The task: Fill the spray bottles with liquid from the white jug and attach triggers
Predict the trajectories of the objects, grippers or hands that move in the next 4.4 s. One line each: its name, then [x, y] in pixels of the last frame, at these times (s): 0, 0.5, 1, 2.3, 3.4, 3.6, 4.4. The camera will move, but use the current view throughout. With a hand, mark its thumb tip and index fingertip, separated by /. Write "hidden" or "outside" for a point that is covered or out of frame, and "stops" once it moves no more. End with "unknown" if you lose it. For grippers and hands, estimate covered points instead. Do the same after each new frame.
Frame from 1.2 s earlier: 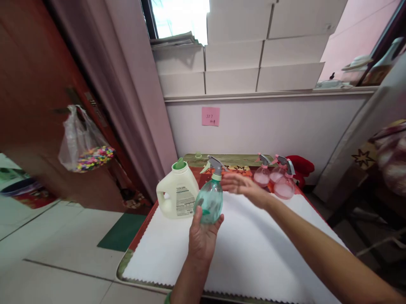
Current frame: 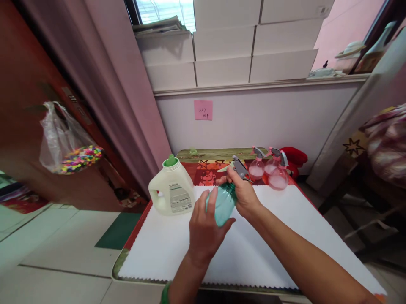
green translucent spray bottle: [223, 205] [211, 226] [221, 187] [226, 189] stops
grey and green spray trigger: [237, 167] [266, 169] hidden [264, 202] stops
white jug with green spout: [172, 190] [172, 190] [172, 190] [174, 191] [162, 197] [165, 195] [169, 189]
left hand: [235, 221]/[212, 192] [204, 221]/[212, 218] [231, 193]/[218, 182] [145, 220]/[130, 224] [162, 206]/[147, 198] [165, 203]/[151, 195] [170, 194]/[157, 185]
right hand: [227, 166]/[231, 182] [264, 172]/[269, 177] unknown

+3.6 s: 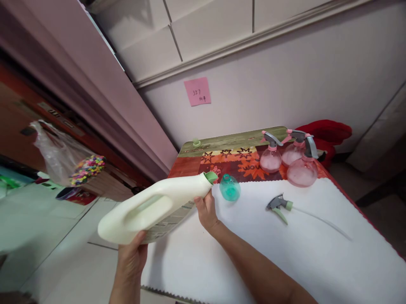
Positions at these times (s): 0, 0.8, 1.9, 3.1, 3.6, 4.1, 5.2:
white jug with green spout: [154, 209] [159, 201] [157, 197] [153, 197] [152, 195] stops
left hand: [148, 226]/[137, 213] [151, 216]/[139, 203] [152, 210]/[138, 198] [151, 211]/[135, 196] [150, 210]/[132, 193] [150, 209]/[133, 193] [147, 208]/[123, 186]
right hand: [195, 196]/[194, 183] [207, 186]/[206, 178] [209, 185]/[205, 179] stops

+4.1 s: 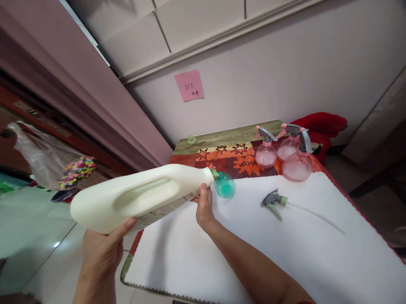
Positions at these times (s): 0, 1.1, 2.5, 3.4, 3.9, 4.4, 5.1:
white jug with green spout: [141, 197] [140, 197] [133, 200] [131, 201] [129, 201] stops
left hand: [137, 213]/[120, 197] [134, 213]/[109, 191] [127, 215]/[113, 200] [127, 217]/[111, 201] [125, 218]/[109, 201] [126, 217]/[109, 200] [125, 219]/[104, 198]

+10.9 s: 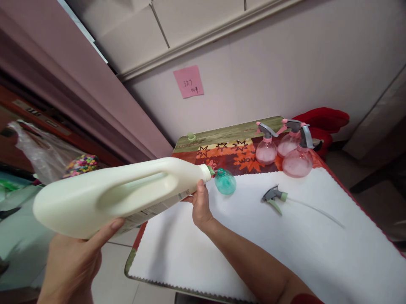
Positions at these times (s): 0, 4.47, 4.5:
left hand: [123, 214]/[104, 200] [124, 210]/[105, 187] [124, 210]/[105, 187]

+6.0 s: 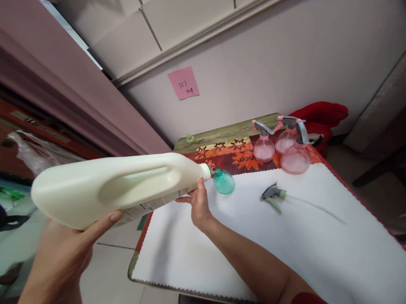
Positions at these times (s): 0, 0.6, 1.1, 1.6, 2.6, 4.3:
white jug with green spout: [119, 189] [123, 186] [127, 181] [131, 174] [138, 160] [136, 171]
left hand: [127, 206]/[112, 190] [129, 203]/[113, 195] [133, 199]/[111, 194] [136, 193]/[119, 185] [138, 179]/[126, 158] [129, 202]/[113, 175]
right hand: [201, 178]/[188, 173] [203, 177]/[190, 171] [204, 175]/[191, 170] [206, 173]/[191, 170] [210, 171]/[192, 167] [205, 174]/[189, 169]

